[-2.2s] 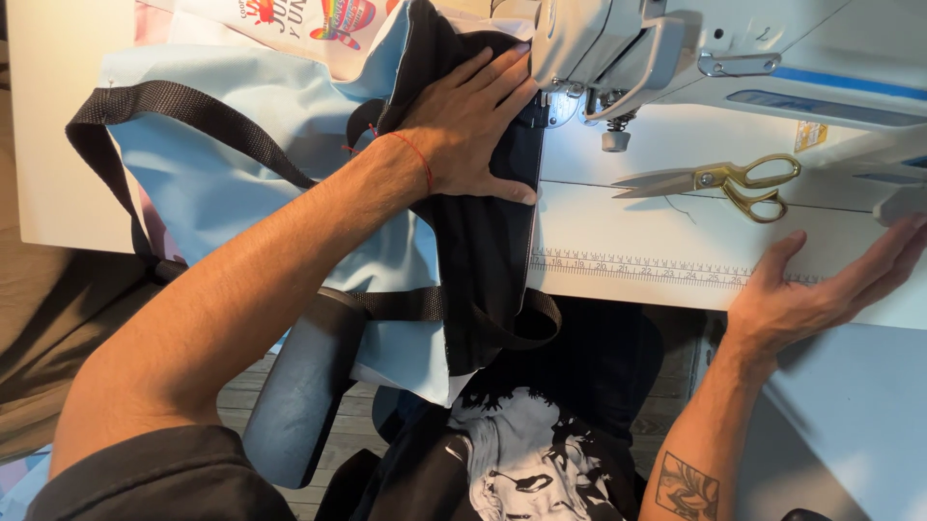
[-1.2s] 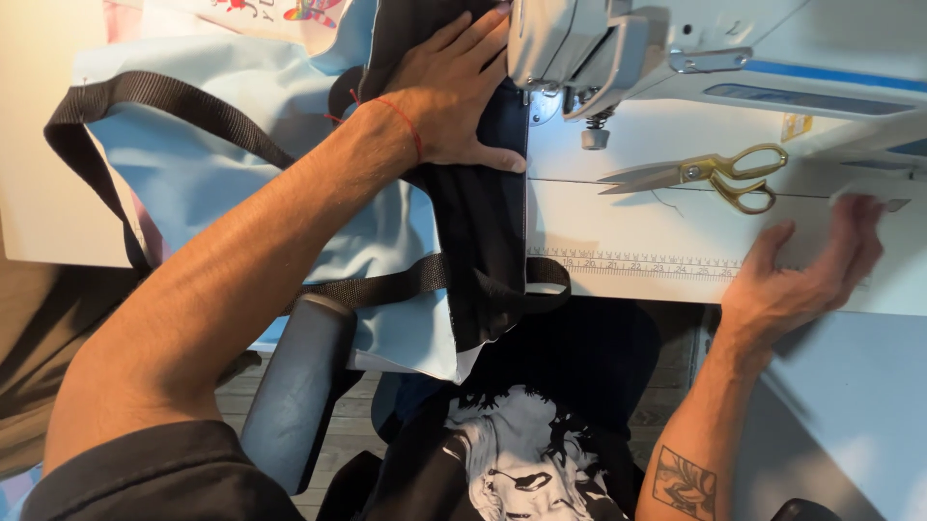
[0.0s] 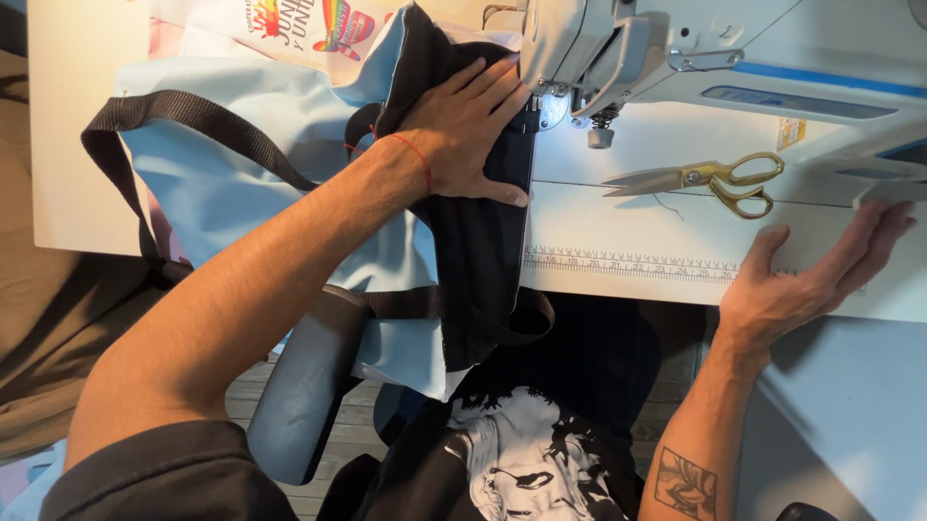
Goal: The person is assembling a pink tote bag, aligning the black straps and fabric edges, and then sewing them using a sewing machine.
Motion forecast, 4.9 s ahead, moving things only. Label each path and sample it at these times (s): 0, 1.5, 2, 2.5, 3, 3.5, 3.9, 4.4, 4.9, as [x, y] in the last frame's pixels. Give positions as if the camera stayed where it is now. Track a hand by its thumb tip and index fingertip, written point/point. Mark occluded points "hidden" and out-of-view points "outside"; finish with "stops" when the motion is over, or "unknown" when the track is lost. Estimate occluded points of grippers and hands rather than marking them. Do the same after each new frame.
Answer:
pink, blue and white tote bag with black straps: [326, 195] [335, 174] [325, 183] [303, 190] [266, 177] [277, 170] [253, 156] [251, 144] [250, 145]
gold-handled scissors: [695, 177] [695, 177] [695, 177] [695, 177] [695, 177] [635, 224] [494, 196] [459, 136] [435, 76]
left hand: [521, 206]/[522, 82] [529, 182]/[529, 59] [518, 194]/[518, 74] [497, 189]/[487, 55] [424, 123]/[389, 43] [395, 73]/[379, 60] [376, 51]/[360, 48] [374, 60]/[354, 54] [377, 79]/[361, 71]
right hand: [783, 252]/[867, 208] [877, 312]/outside unknown

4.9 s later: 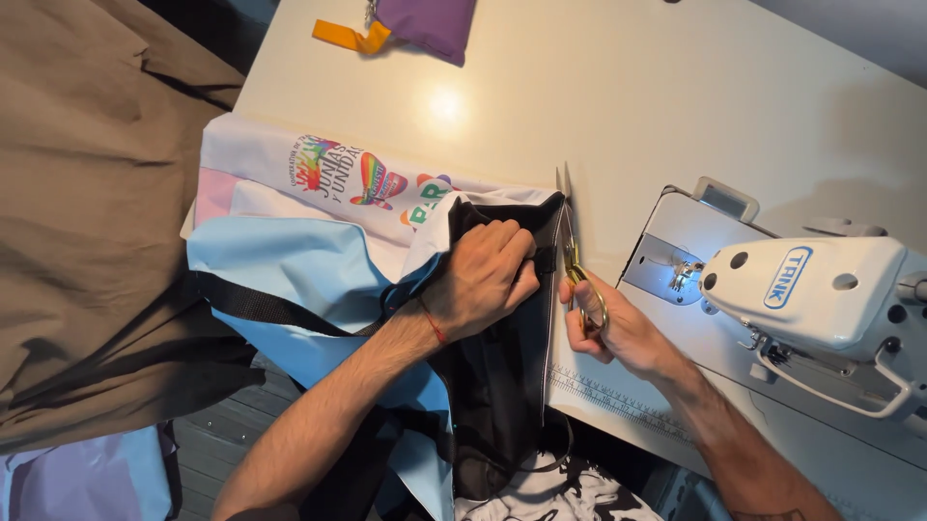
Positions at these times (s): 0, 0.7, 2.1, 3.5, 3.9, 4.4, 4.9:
pink, blue and white tote bag with black straps: [388, 297] [377, 315] [438, 337] [417, 401] outside outside outside
gold-handled scissors: [572, 258] [623, 285] [623, 285] [623, 285] [623, 285] [623, 285] hidden
left hand: [531, 270]/[520, 260] [522, 267]/[511, 254] [556, 307]/[561, 295] [530, 331]/[531, 294] [310, 506]/[272, 500] outside outside
right hand: [589, 282]/[562, 306] [540, 317]/[562, 305] outside outside [376, 473]/[368, 453] outside outside

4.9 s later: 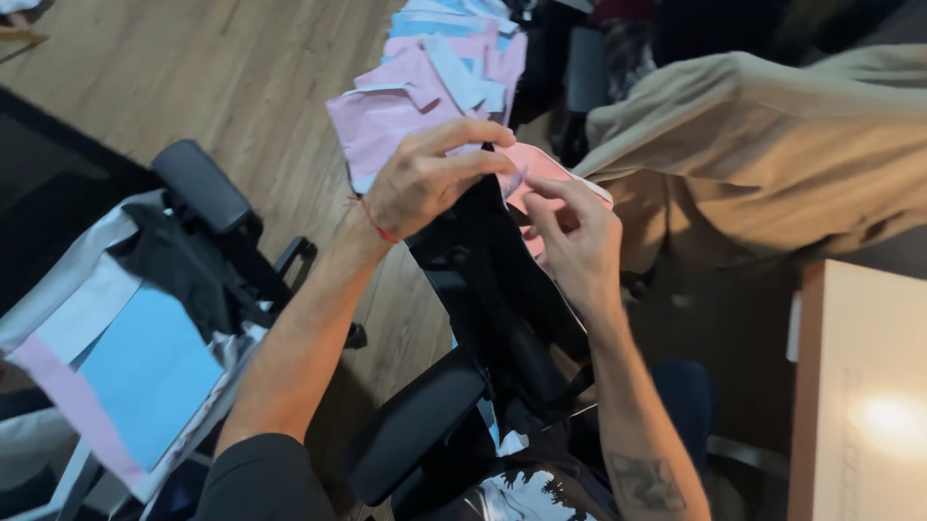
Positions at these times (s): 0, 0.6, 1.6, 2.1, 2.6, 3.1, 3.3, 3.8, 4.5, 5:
pink, blue and white tote bag with black straps: [500, 275] [418, 233] [369, 191] [366, 196] [371, 192] [382, 176] [407, 176] [416, 213] [443, 217] [424, 203]
left hand: [487, 169]/[506, 163] [386, 135]/[390, 119] [325, 121]/[318, 115] [314, 134]/[309, 125] [311, 124]/[306, 122] [320, 210]/[322, 205] [334, 254]/[338, 252] [383, 303]/[372, 300] [409, 277]/[398, 249] [387, 170]/[377, 169]
right hand: [520, 206]/[522, 184] [431, 156]/[425, 135] [373, 156]/[377, 131] [377, 161]/[380, 145] [392, 173]/[397, 156] [460, 184]/[457, 177] [461, 180]/[462, 179] [432, 275]/[415, 247] [449, 276]/[433, 251] [463, 257]/[472, 286]

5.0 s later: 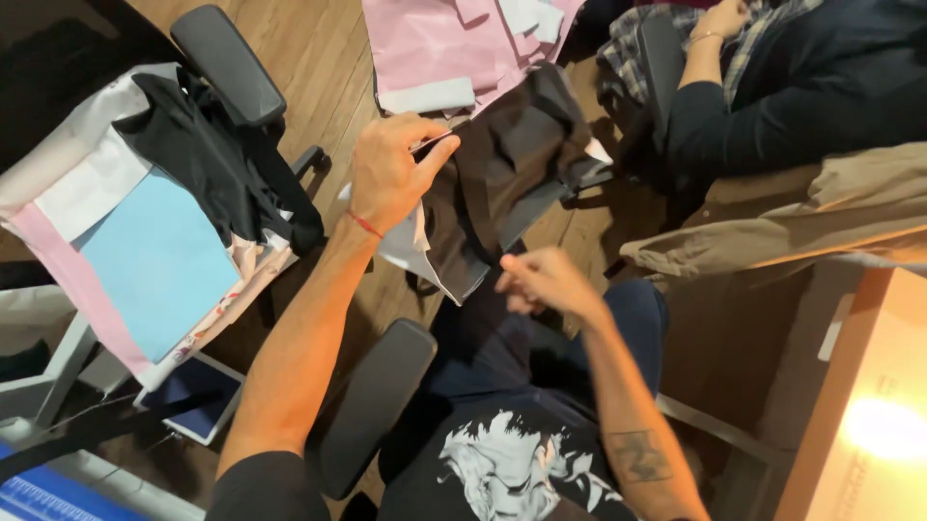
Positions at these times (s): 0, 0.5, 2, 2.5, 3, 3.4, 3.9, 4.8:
pink, blue and white tote bag with black straps: [485, 188] [450, 210] [430, 251] [473, 250] [523, 295] [510, 295] [484, 267] [440, 274]
left hand: [454, 145]/[443, 141] [382, 194]/[373, 193] [424, 267]/[415, 266] [388, 273]/[379, 264] [446, 389]/[447, 379] [428, 402]/[422, 382] [562, 310]/[544, 313] [509, 305]/[509, 277]
right hand: [508, 249]/[509, 279] [511, 256]/[509, 279] [483, 167]/[474, 166] [556, 208]/[545, 193] [630, 257]/[623, 243] [556, 229]/[572, 230] [635, 172]/[620, 188] [550, 237]/[539, 181]

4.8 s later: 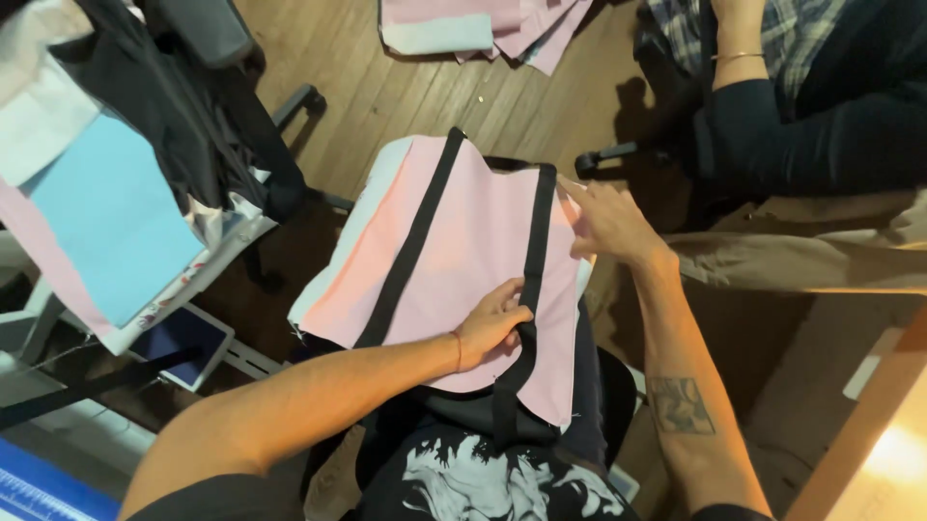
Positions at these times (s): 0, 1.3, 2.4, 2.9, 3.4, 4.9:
pink, blue and white tote bag with black straps: [456, 275] [477, 274] [482, 273] [484, 288] [479, 286] [488, 272]
left hand: [527, 308]/[529, 278] [432, 267]/[386, 243] [408, 275]/[409, 244] [413, 283]/[416, 253] [412, 286]/[413, 254] [417, 256]/[420, 228]
right hand: [573, 237]/[561, 176] [568, 283]/[549, 278] [562, 245]/[534, 208] [479, 252]/[439, 203] [480, 281]/[446, 230] [539, 313]/[546, 262]

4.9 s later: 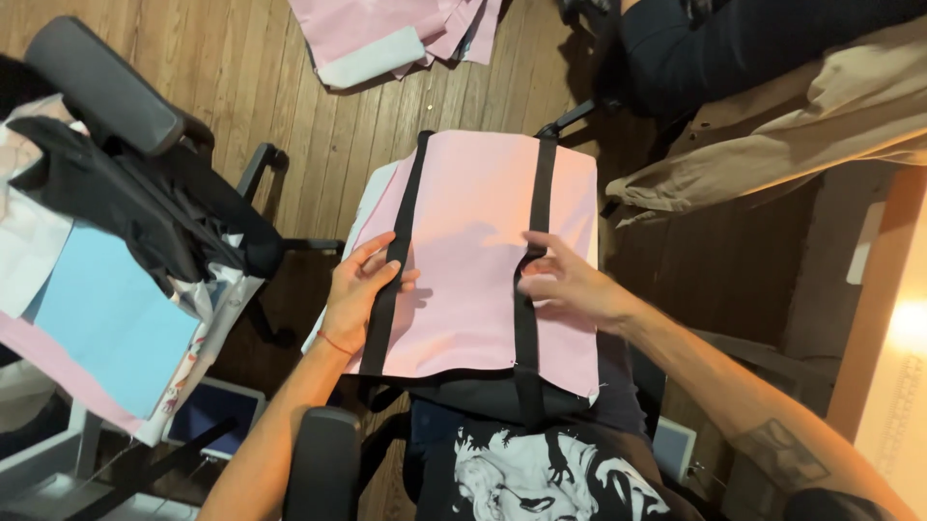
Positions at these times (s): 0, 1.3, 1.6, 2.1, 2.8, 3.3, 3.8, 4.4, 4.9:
pink, blue and white tote bag with black straps: [466, 263] [478, 259] [428, 214] [434, 243] [464, 279] [467, 267] [476, 265] [403, 278] [505, 254]
left hand: [396, 263]/[395, 236] [345, 176]/[339, 187] [226, 230]/[233, 258] [249, 310]/[248, 314] [316, 335]/[314, 321] [326, 341]/[320, 316] [298, 289]/[295, 289] [554, 469]/[525, 367] [464, 370]/[462, 341]
right hand: [521, 293]/[521, 241] [600, 157]/[598, 173] [628, 107]/[626, 122] [654, 131]/[713, 167] [717, 203]/[720, 228] [710, 205]/[711, 216] [716, 231]/[719, 235] [563, 143]/[569, 163] [638, 65]/[620, 82]

